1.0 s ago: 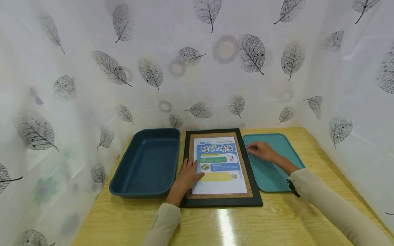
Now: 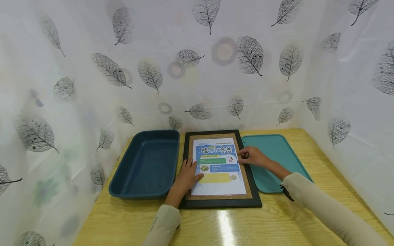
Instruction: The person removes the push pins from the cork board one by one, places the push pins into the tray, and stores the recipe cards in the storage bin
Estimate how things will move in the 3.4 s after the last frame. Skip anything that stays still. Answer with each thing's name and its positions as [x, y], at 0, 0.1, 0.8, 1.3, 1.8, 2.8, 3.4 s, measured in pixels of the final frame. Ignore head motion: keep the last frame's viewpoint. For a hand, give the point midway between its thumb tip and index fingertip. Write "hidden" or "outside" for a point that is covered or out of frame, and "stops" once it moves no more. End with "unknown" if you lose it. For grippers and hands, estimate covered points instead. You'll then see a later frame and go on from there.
colorful printed recipe card: [217, 166] [217, 166] [217, 166] [217, 166] [217, 164] [181, 147] [145, 159]
left hand: [199, 168] [199, 168] [196, 167] [196, 168] [192, 162] [153, 151] [121, 162]

